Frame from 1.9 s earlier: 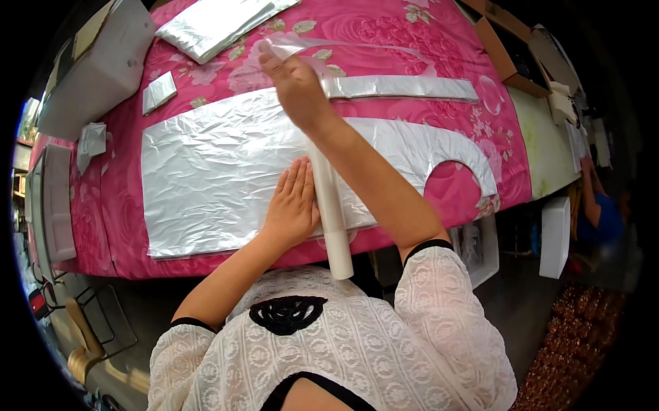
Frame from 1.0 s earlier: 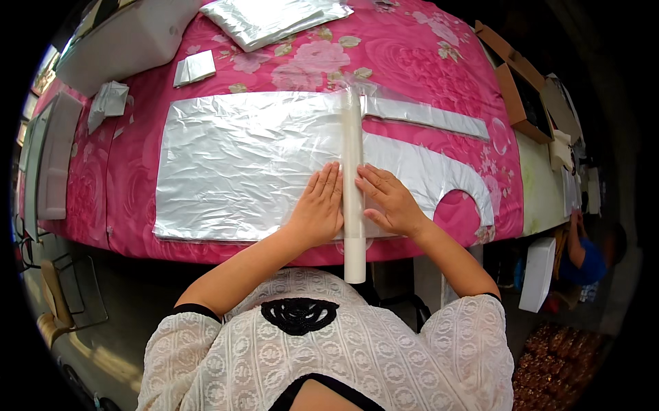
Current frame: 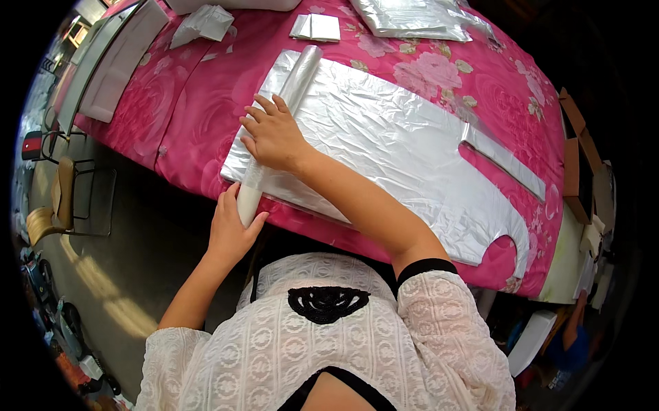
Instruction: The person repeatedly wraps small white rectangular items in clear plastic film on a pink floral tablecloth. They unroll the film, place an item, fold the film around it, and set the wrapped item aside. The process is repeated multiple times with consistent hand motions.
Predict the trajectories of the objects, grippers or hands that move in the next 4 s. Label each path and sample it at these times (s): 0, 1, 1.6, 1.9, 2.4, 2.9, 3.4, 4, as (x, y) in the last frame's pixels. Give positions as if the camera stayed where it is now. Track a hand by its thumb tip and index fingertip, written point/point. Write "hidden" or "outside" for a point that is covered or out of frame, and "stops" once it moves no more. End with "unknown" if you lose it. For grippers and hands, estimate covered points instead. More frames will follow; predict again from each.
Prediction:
white plastic pipe: (273, 132) (317, 127) (336, 148) (332, 150) (323, 190) (323, 203) (334, 216) (383, 225)
thin translucent plastic apron: (280, 118) (330, 109) (353, 128) (347, 129) (343, 172) (348, 187) (385, 178) (412, 170)
left hand: (263, 214)/(237, 181) (324, 218)/(314, 203) (302, 231)/(341, 220) (289, 198)/(336, 229) (306, 229)/(297, 228) (302, 248)/(289, 236) (304, 259)/(297, 248) (323, 229)/(342, 199)
right hand: (244, 138)/(244, 117) (323, 165)/(322, 143) (339, 213)/(324, 188) (326, 212)/(316, 195) (365, 198)/(375, 178) (397, 145)/(395, 148) (450, 138)/(448, 143) (463, 132)/(459, 133)

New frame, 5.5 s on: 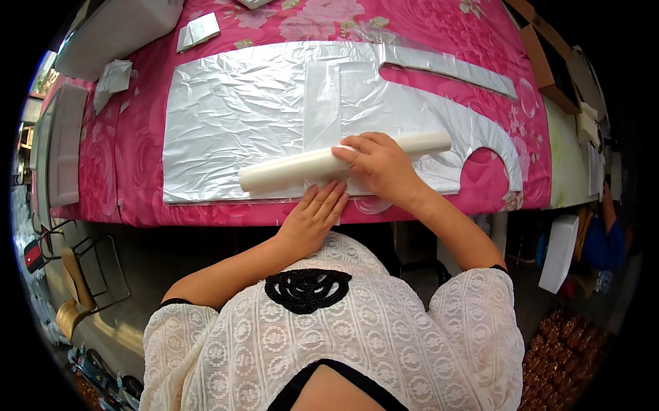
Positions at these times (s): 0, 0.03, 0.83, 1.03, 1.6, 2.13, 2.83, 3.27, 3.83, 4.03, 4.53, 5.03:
white plastic pipe: (345, 160) (337, 161) (332, 65) stops
thin translucent plastic apron: (323, 128) (322, 129) (321, 150) (321, 153) (321, 122) (322, 117) (322, 156) (316, 134) (321, 134) (323, 136) (305, 139) (249, 203)
left hand: (327, 220)/(341, 191) (328, 220)/(342, 192) (303, 222)/(312, 215) (302, 208)/(316, 190) (301, 137)/(295, 111) (327, 168)/(321, 126) (307, 185)/(322, 162) (307, 151)/(287, 121) (342, 165)/(315, 115) (344, 167)/(315, 114) (281, 237)/(289, 234) (242, 210)/(241, 202)
right hand: (361, 160)/(342, 139) (350, 165)/(330, 147) (347, 181)/(324, 170) (342, 178)/(326, 164) (337, 134)/(341, 148) (338, 143)/(345, 133) (343, 169)/(331, 165) (333, 139)/(337, 144) (330, 141)/(340, 147) (335, 154)/(345, 144) (279, 162)/(280, 121) (259, 202)/(255, 193)

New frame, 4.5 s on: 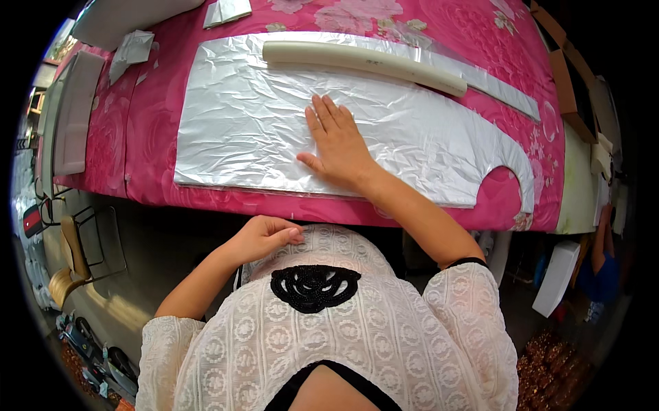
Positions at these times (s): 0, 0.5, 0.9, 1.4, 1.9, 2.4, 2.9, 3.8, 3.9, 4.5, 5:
white plastic pipe: (368, 61) (368, 61) (368, 61) (367, 70) (406, 129) (451, 144) (381, 148) (387, 150) (388, 151) (393, 149) (388, 151)
thin translucent plastic apron: (329, 134) (263, 191) (238, 15) (233, 6) stops
thin translucent plastic apron: (304, 128) (304, 128) (304, 128) (304, 128) (304, 128) (304, 128) (304, 128) (387, 141) (390, 142) (302, 127) (304, 116)
left hand: (294, 230)/(302, 227) (257, 198)/(257, 190) (230, 13)/(223, 6) (271, 87)/(278, 53) (358, 177)/(359, 126) (369, 186)/(371, 137) (390, 167)/(399, 126) (398, 168)/(410, 134) (399, 168)/(411, 134) (245, 132)/(246, 131) (372, 154)/(380, 120)
right hand: (300, 153)/(306, 111) (276, 192)/(273, 182) (310, 174)/(309, 151) (397, 90)/(393, 57) (406, 167)/(430, 142) (444, 174)/(460, 156) (505, 161)/(512, 151) (520, 168)/(525, 173) (523, 169)/(529, 177) (378, 231)/(400, 211) (374, 238)/(387, 234)

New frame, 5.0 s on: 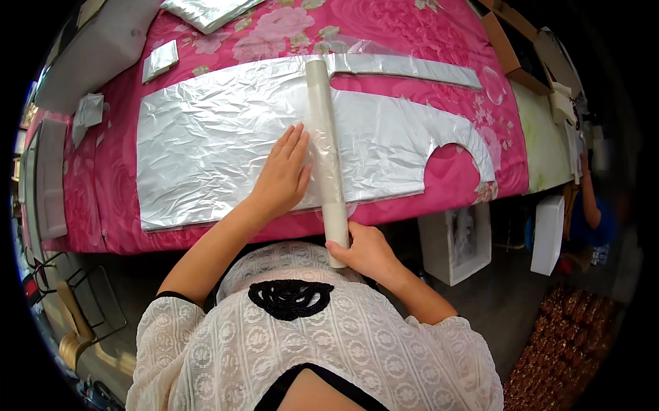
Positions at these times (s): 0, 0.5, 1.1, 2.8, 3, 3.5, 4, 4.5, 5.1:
white plastic pipe: (326, 159) (325, 163) (325, 163) (333, 160) (306, 165) (186, 179) (159, 181) (184, 177) (222, 164)
thin translucent plastic apron: (252, 144) (264, 144) (259, 138) (257, 141) (254, 138) (200, 143) (173, 138) (212, 122) (231, 133)
left hand: (307, 167)/(307, 133) (312, 176)/(311, 139) (312, 177)/(306, 140) (192, 192)/(191, 179) (178, 203)/(176, 189) (166, 241)/(162, 230) (181, 256)/(183, 237) (181, 255)/(223, 231) (205, 200)/(233, 210)
right hand: (328, 246)/(343, 239) (321, 85)/(322, 101) (231, 54)/(238, 46) (352, 201)/(338, 159) (302, 213)/(284, 171) (194, 193)/(179, 168) (135, 184)/(151, 142) (153, 166)/(164, 146) (198, 195)/(208, 177)

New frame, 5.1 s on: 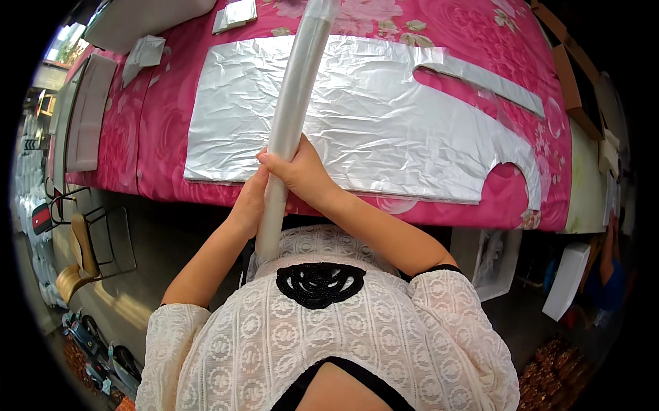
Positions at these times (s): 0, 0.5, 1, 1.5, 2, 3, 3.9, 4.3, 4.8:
white plastic pipe: (287, 128) (290, 182) (290, 187) (313, 195) (347, 139) (388, 135) (363, 62) stops
thin translucent plastic apron: (293, 103) (308, 147) (322, 142) (400, 108) (361, 111) (349, 114) (349, 140) (349, 145) (354, 111)
left hand: (263, 160)/(289, 178) (275, 224)/(275, 216) (276, 227)/(276, 217) (259, 227)/(269, 211) (335, 205)/(352, 163) (348, 224)/(356, 185) (330, 215)/(337, 207) (320, 190)/(343, 158) (337, 128)/(330, 96)
right hand: (260, 154)/(270, 139) (351, 63)/(350, 68) (368, 69)/(369, 75) (456, 61)/(453, 62) (391, 57)/(391, 60) (402, 155)/(394, 124) (363, 182)/(343, 165) (360, 172)/(351, 157) (363, 129)/(366, 139)

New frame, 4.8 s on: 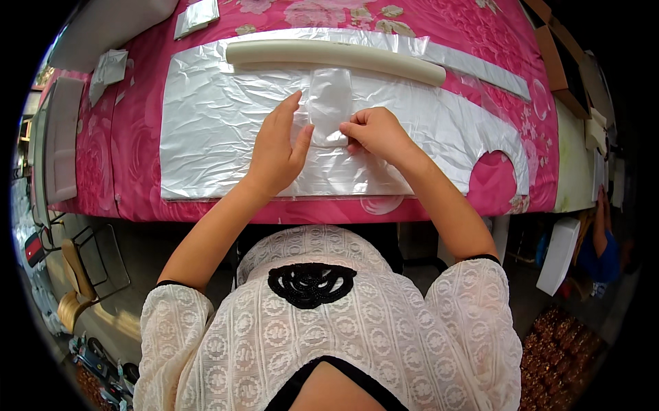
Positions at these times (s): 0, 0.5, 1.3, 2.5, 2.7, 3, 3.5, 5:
white plastic pipe: (338, 53) (338, 53) (338, 53) (338, 53) (338, 53) (338, 53) (338, 53) (353, 136)
thin translucent plastic apron: (331, 108) (331, 109) (325, 131) (317, 129) (317, 114) (240, 189) (227, 88) (216, 3)
left hand: (313, 129)/(304, 95) (324, 144)/(327, 106) (312, 160)/(307, 129) (337, 161)/(302, 106) (288, 183)/(296, 175) (253, 213)/(260, 212) (226, 91)/(223, 79) (377, 174)/(375, 126)
right hand: (341, 127)/(346, 136) (350, 132)/(338, 104) (338, 140)/(342, 142) (369, 139)/(375, 129) (306, 134)/(304, 100) (239, 212)/(228, 174) (270, 128)/(269, 117) (500, 147)/(504, 142)

